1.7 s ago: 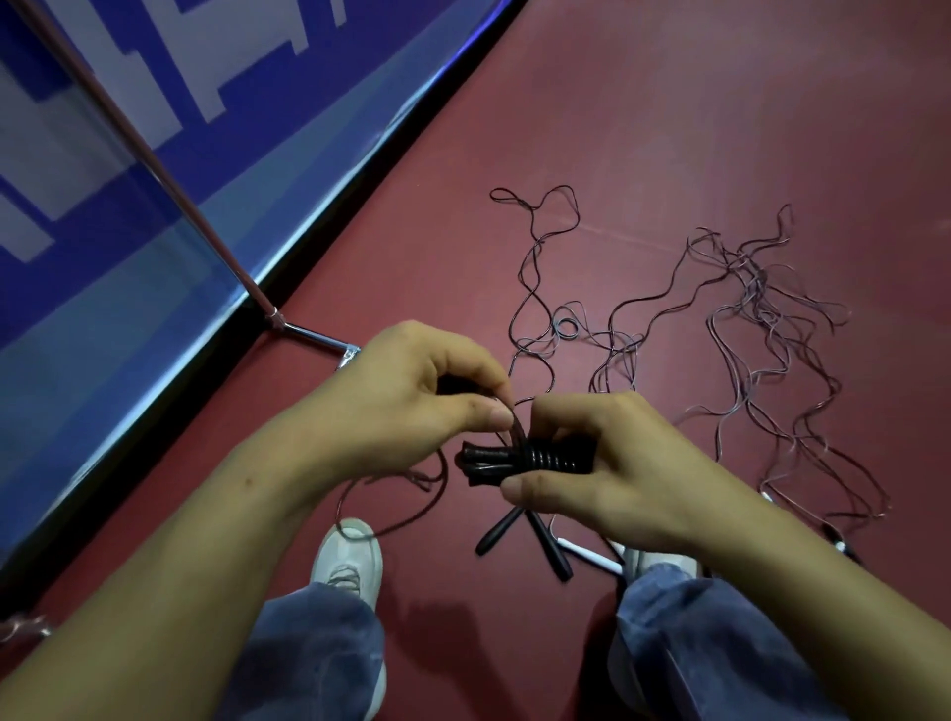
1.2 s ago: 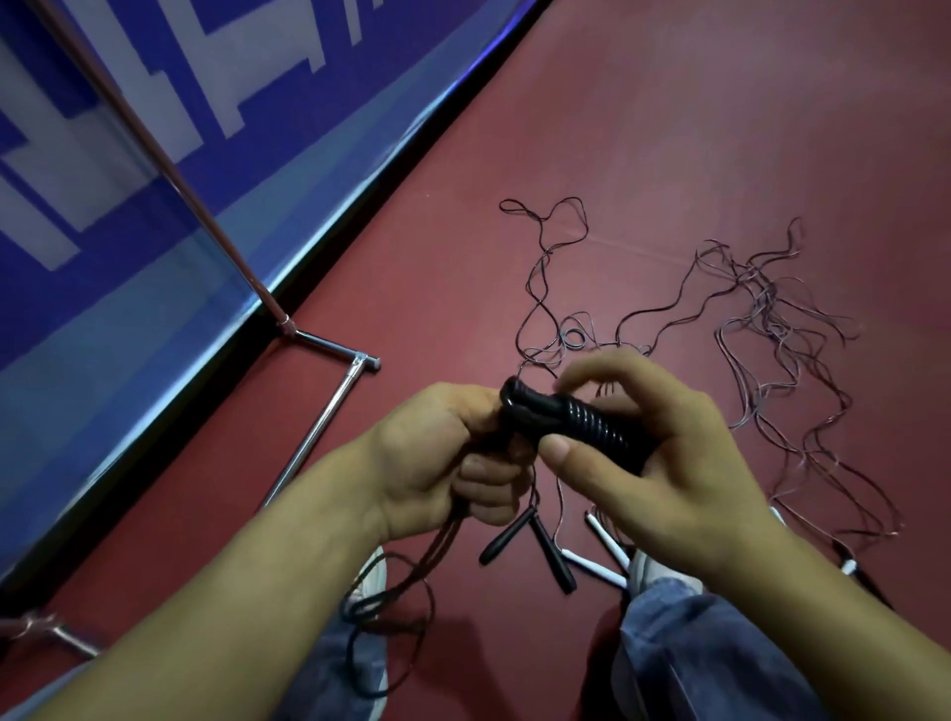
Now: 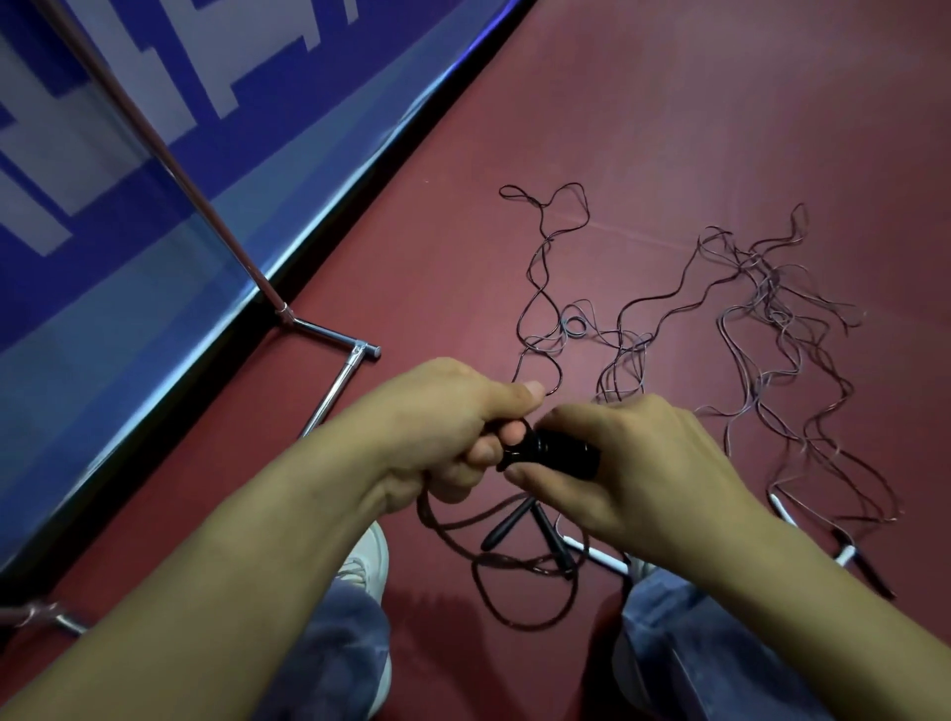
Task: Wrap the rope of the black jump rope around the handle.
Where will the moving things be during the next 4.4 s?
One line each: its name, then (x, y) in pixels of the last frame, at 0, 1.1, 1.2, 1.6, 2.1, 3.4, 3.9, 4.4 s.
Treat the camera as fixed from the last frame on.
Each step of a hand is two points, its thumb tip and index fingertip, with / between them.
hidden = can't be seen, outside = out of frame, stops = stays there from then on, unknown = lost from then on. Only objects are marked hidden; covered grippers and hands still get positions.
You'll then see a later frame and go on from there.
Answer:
black jump rope: (562, 452) (633, 367) (627, 371) (570, 445) (557, 464) (549, 472) (555, 495) (573, 453)
left hand: (548, 388)/(509, 441) (556, 410)/(541, 440) (562, 418)/(528, 454) (530, 447)/(505, 464) (539, 397)/(509, 435) (566, 404)/(528, 430) (565, 409)/(536, 450) (540, 342)/(489, 385)
right hand: (518, 468)/(555, 452) (607, 375)/(603, 337) (603, 380)/(600, 340) (524, 480)/(554, 421) (507, 486)/(550, 453) (503, 493)/(555, 480) (497, 535)/(554, 495) (506, 474)/(558, 468)

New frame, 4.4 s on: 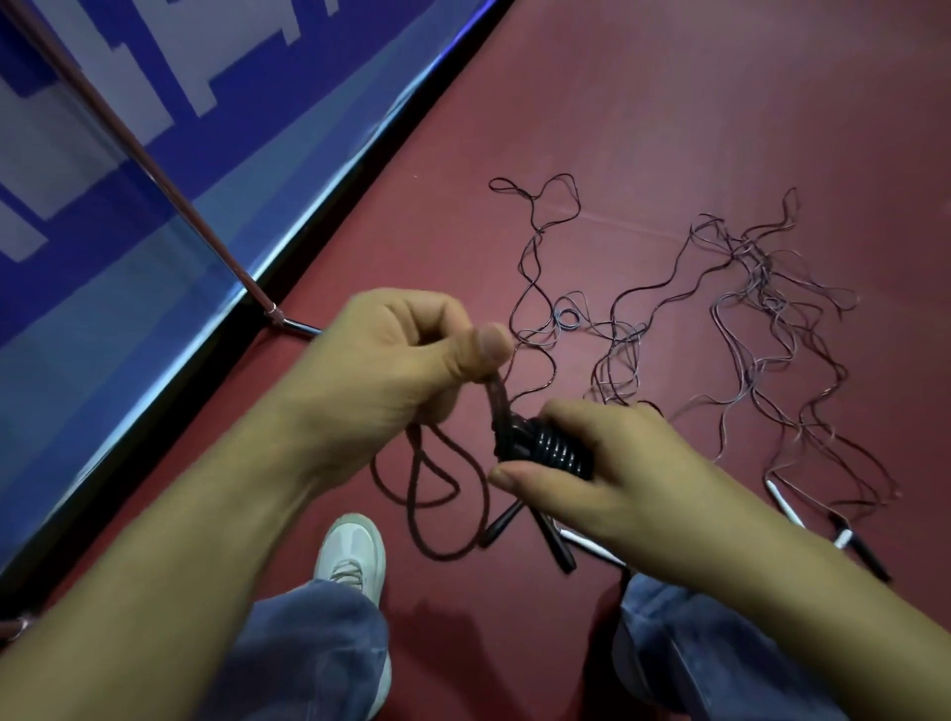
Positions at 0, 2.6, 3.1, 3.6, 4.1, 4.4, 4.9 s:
black jump rope: (557, 450) (572, 440) (586, 429) (553, 472) (533, 524) (547, 527) (572, 499)
left hand: (518, 337)/(468, 383) (539, 397)/(536, 454) (513, 475)/(522, 521) (525, 477)/(508, 532) (395, 263)/(498, 337) (429, 400)/(497, 369) (541, 495)/(606, 452)
right hand: (489, 475)/(546, 465) (508, 479)/(572, 444) (541, 498)/(578, 397) (509, 514)/(547, 454) (469, 578)/(520, 515) (505, 573)/(559, 546) (566, 519)/(606, 526)

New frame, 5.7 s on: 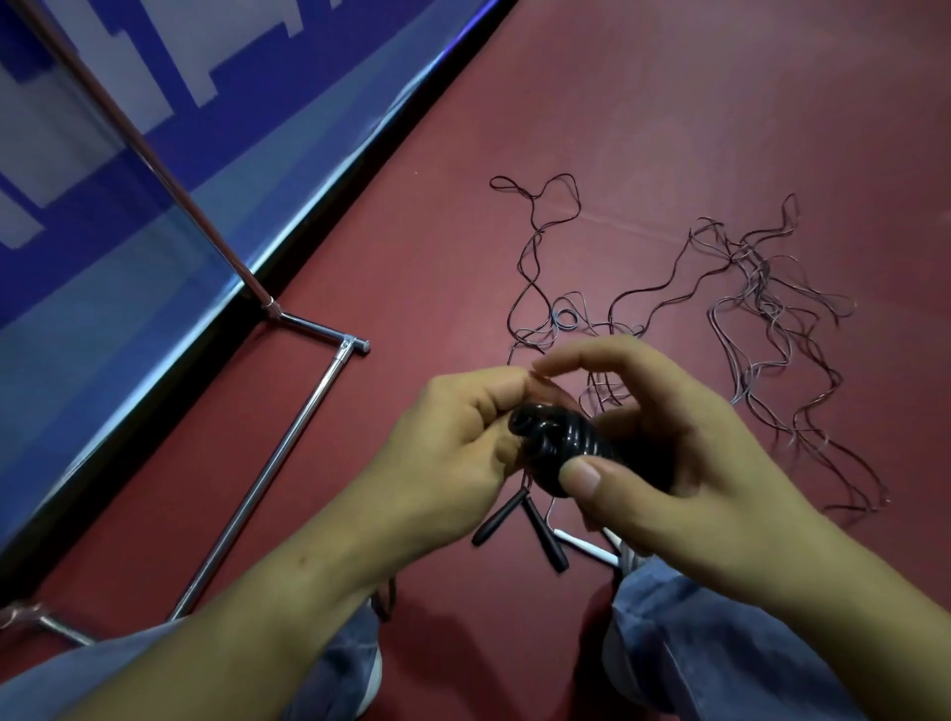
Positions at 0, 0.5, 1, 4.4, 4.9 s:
black jump rope: (582, 453) (575, 503) (582, 454) (552, 445) (629, 380)
left hand: (522, 442)/(580, 424) (566, 471)/(552, 474) (535, 443)/(571, 434) (479, 326)/(511, 453) (558, 442)/(535, 480)
right hand: (572, 473)/(543, 381) (523, 545)/(523, 471) (523, 489)/(533, 407) (510, 501)/(529, 468) (586, 408)/(605, 396)

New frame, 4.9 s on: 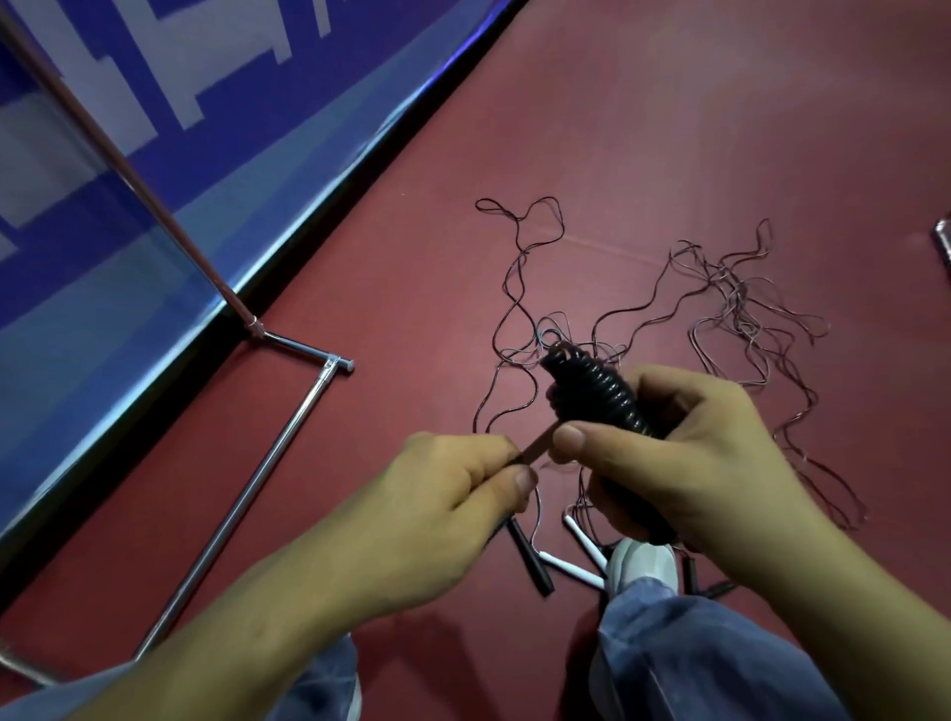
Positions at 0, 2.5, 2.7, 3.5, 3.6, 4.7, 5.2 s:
black jump rope: (602, 409) (521, 523) (532, 509) (526, 503) (518, 510) (515, 510) (525, 504)
left hand: (534, 471)/(511, 509) (487, 457)/(478, 475) (473, 461)/(484, 464) (501, 458)/(500, 448) (510, 452)/(492, 451) (497, 413)/(460, 463) (513, 405)/(488, 450)

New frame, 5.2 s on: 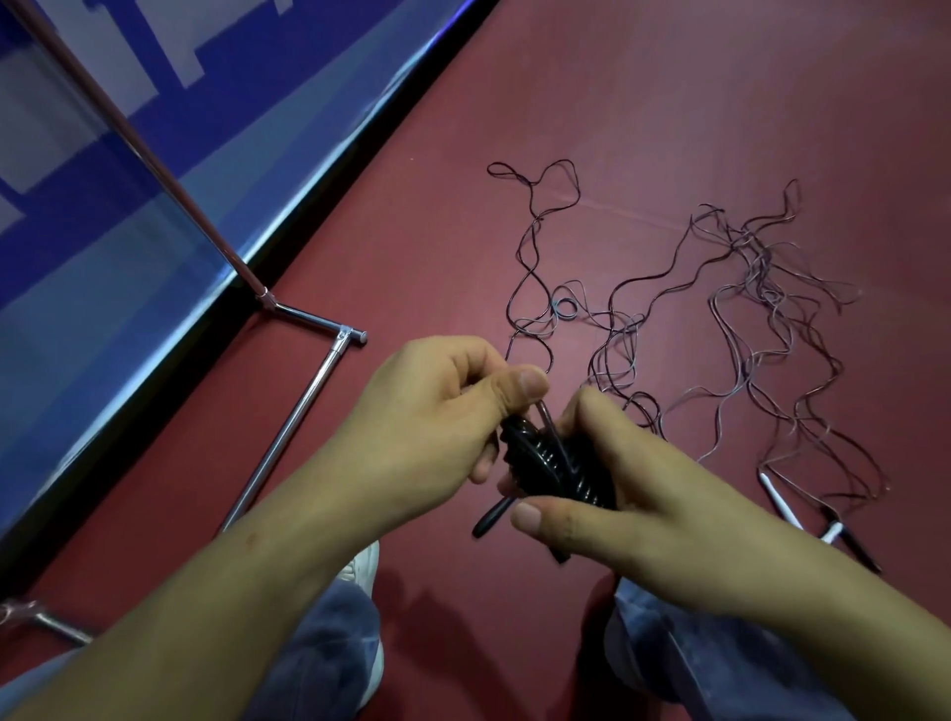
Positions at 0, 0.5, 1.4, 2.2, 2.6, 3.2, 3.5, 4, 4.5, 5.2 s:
black jump rope: (562, 468) (553, 450) (590, 406) (536, 446) (569, 432) (563, 430) (558, 432) (557, 417) (548, 431) (543, 430)
left hand: (547, 365)/(519, 414) (544, 368)/(532, 392) (534, 365)/(586, 335) unknown
right hand: (514, 521)/(573, 474) (507, 472)/(506, 415) (530, 447)/(528, 399) (487, 480)/(511, 458) (526, 455)/(504, 392) (507, 465)/(521, 376) (514, 467)/(530, 356) (511, 452)/(542, 339) (493, 456)/(514, 396) (505, 453)/(506, 379)

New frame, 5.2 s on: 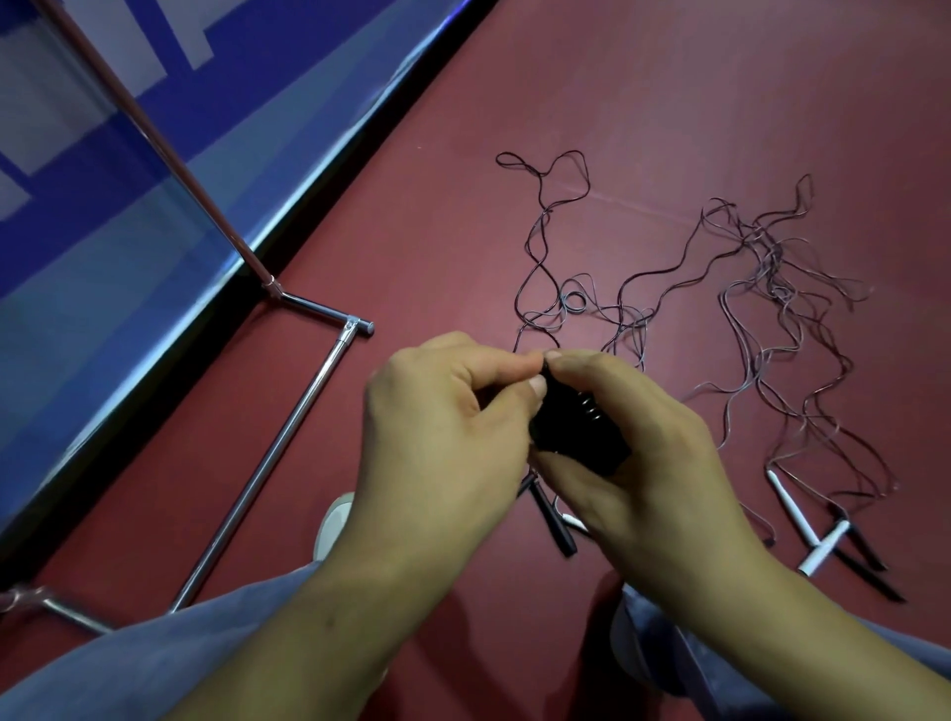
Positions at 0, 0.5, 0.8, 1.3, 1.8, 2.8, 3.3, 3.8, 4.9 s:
black jump rope: (576, 425) (563, 434) (573, 432) (597, 412) (609, 393) (583, 411) (630, 412) (642, 454) (639, 451)
left hand: (543, 376)/(572, 351) (523, 380)/(544, 319) (525, 385)/(563, 339) (562, 384)/(573, 349) (562, 357)/(591, 328) (542, 358)/(540, 354) (596, 378)/(595, 346) (575, 433)/(593, 404) (559, 404)/(581, 414)
right hand: (533, 449)/(539, 372) (538, 459)/(527, 383) (539, 452)/(535, 382) (552, 420)/(564, 350) (551, 405)/(577, 325) (544, 430)/(543, 349) (579, 440)/(608, 333) (592, 468)/(624, 406) (598, 462)/(653, 454)

